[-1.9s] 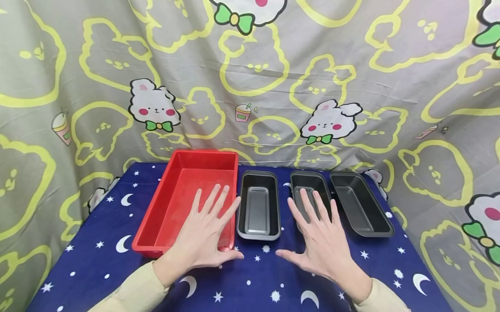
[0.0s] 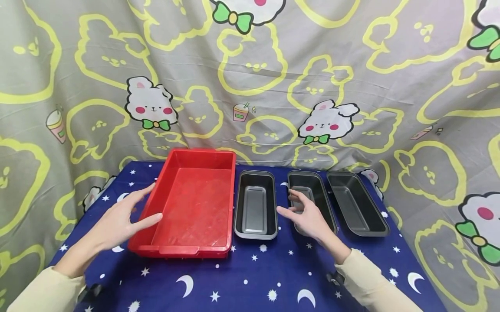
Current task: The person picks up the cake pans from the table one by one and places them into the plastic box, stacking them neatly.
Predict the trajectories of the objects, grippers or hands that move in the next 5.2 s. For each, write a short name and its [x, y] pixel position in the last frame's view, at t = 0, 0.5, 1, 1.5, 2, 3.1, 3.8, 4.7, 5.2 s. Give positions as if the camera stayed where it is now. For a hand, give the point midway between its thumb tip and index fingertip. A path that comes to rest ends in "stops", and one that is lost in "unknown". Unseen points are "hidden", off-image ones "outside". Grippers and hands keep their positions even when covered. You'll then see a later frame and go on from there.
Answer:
dark gray metal loaf pan: [255, 205] [255, 205] [255, 205] [255, 205] [255, 205] [254, 204] [261, 200] [260, 186] [240, 181]
left hand: [157, 201] [141, 199] [135, 201] [140, 207] [143, 210] stops
right hand: [286, 200] [281, 198] [278, 200] [273, 201] [272, 202] [272, 201] [281, 196] [281, 181] [261, 176]

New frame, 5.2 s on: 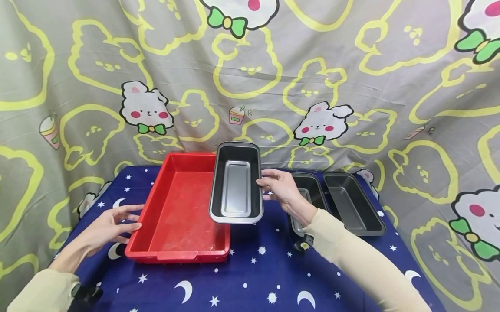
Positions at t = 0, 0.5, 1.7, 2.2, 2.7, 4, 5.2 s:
dark gray metal loaf pan: [237, 184] [213, 186] [183, 199] [180, 204] [179, 207] [188, 209] [188, 209]
right hand: [258, 178] [233, 180] [201, 192] [198, 197] [196, 198] [226, 193] [296, 195]

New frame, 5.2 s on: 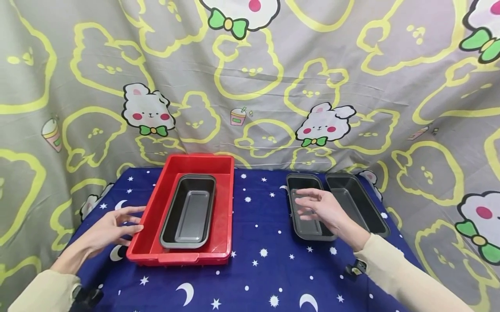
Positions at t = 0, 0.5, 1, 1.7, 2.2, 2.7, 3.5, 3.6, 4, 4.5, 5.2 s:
dark gray metal loaf pan: [310, 207] [310, 207] [310, 207] [310, 207] [309, 207] [301, 205] [298, 204] [297, 204] [294, 203] [288, 202] [278, 196]
right hand: [297, 197] [318, 200] [334, 199] [333, 203] [327, 204] [319, 204] [315, 205] [315, 205] [312, 205] [305, 205] [293, 196]

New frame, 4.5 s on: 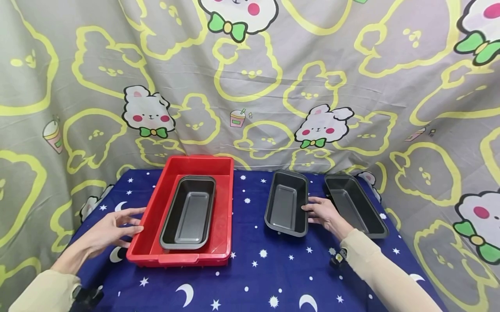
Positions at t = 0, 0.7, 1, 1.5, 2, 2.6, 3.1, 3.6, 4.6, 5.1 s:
dark gray metal loaf pan: [287, 203] [277, 196] [270, 192] [258, 186] [245, 184] [228, 185] [210, 189] [197, 192] [185, 206] [186, 208]
right hand: [304, 206] [293, 197] [287, 193] [276, 187] [264, 183] [246, 185] [230, 189] [217, 190] [205, 202] [205, 201]

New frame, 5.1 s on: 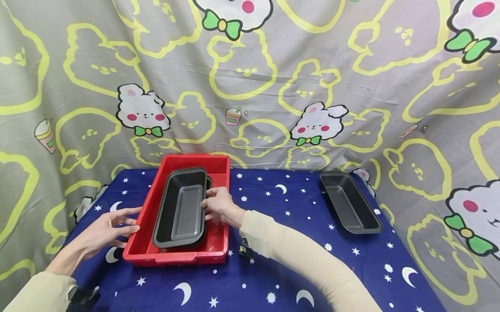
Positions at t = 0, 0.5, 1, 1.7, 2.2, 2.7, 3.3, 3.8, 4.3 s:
right hand: [202, 200] [202, 199] [207, 199] [220, 200] [240, 200] [268, 201] [305, 201] [335, 199] [364, 198]

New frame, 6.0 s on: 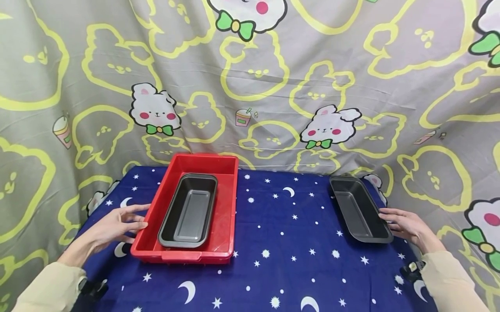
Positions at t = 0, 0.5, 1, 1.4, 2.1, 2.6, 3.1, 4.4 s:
dark gray metal loaf pan: [361, 209] [356, 210] [350, 209] [345, 207] [340, 205] [331, 205] [322, 205] [292, 200]
right hand: [382, 216] [377, 217] [369, 218] [363, 217] [359, 217] [348, 215] [338, 214] [309, 207]

